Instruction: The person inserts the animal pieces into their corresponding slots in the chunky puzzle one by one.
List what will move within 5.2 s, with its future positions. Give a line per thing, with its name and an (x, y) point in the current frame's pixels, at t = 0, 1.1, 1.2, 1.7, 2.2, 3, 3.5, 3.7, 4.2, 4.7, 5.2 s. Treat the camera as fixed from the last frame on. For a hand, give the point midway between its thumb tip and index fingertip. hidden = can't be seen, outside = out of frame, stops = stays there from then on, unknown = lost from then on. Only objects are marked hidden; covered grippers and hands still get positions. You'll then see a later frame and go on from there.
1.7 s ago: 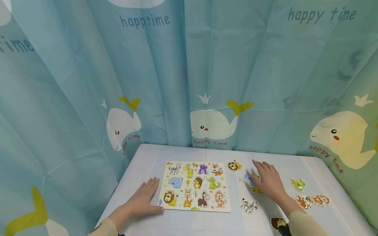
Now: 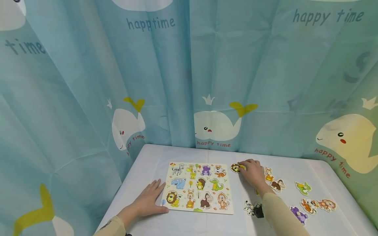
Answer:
right hand: (239, 167) (238, 167) (238, 168) (238, 168) (238, 168) (238, 167) (240, 164) (241, 164) (245, 169) (250, 184) (253, 203)

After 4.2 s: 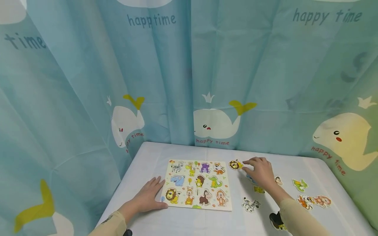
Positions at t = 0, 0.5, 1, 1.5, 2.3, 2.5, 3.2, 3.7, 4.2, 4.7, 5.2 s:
zebra puzzle piece: (250, 205) (250, 205) (250, 205) (249, 205) (249, 205) (249, 205) (247, 188) (215, 171) (193, 167) (181, 168) (177, 169)
right hand: (243, 167) (248, 181) (251, 200) (251, 207) (250, 207) (250, 207) (246, 190) (215, 173) (191, 167) (183, 167) (179, 167)

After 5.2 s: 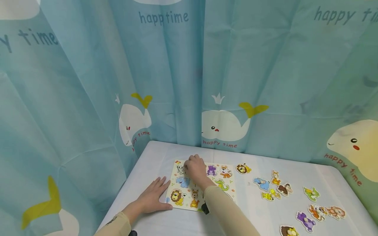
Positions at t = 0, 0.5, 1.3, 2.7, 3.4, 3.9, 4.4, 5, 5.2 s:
right hand: (185, 168) (183, 167) (182, 168) (183, 169) (193, 160) (206, 157) (239, 157) (264, 170) (266, 182)

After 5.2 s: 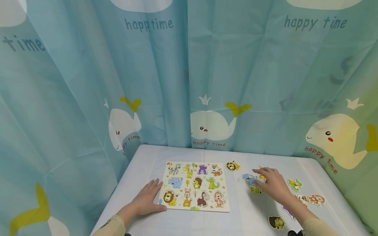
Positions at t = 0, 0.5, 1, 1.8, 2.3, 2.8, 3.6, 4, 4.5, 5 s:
right hand: (253, 176) (261, 190) (262, 193) (263, 192) (263, 196) (260, 199) stops

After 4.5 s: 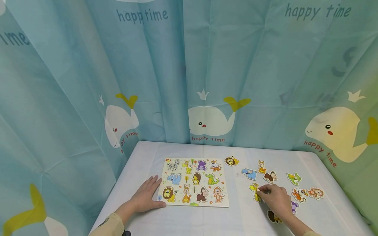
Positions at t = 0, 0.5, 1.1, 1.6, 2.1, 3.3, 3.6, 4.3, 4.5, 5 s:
yellow giraffe puzzle piece: (256, 191) (256, 191) (249, 181) (234, 173) (219, 167) (197, 164) (193, 165) (190, 166) stops
right hand: (259, 193) (259, 193) (252, 182) (236, 173) (222, 168) (200, 165) (197, 165) (193, 165) stops

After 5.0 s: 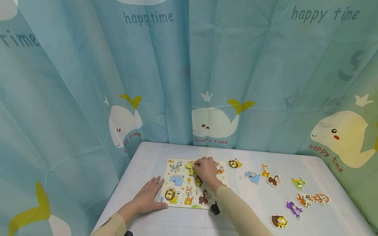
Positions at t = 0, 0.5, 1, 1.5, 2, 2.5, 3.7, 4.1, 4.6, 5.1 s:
right hand: (194, 167) (193, 167) (192, 168) (191, 168) (191, 169) (191, 169) (193, 166) (198, 164) (203, 165) (217, 162)

